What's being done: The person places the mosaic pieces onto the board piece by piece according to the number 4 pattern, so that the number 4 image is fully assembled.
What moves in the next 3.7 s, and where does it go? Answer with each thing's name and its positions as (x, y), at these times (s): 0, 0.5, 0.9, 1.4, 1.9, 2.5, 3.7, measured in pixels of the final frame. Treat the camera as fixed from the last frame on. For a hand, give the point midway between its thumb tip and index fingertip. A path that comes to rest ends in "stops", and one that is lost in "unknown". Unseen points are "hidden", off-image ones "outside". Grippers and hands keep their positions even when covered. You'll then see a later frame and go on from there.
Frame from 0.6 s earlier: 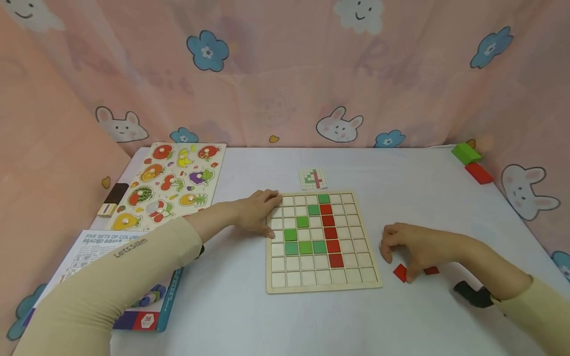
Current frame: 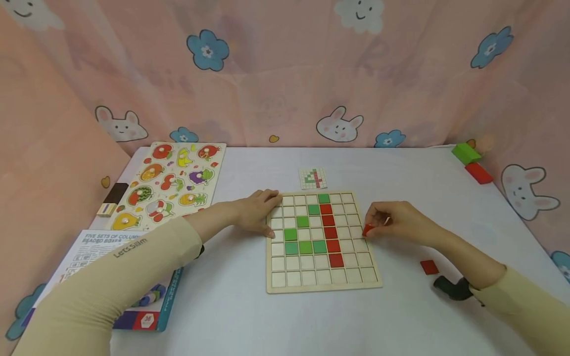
red square mosaic tile: (368, 230) (339, 271) (340, 277) stops
red square mosaic tile: (429, 267) (429, 267) (429, 267) (429, 267) (429, 267) (399, 226) hidden
right hand: (368, 235) (343, 269) (345, 276) (376, 259) (423, 260) (396, 227) unknown

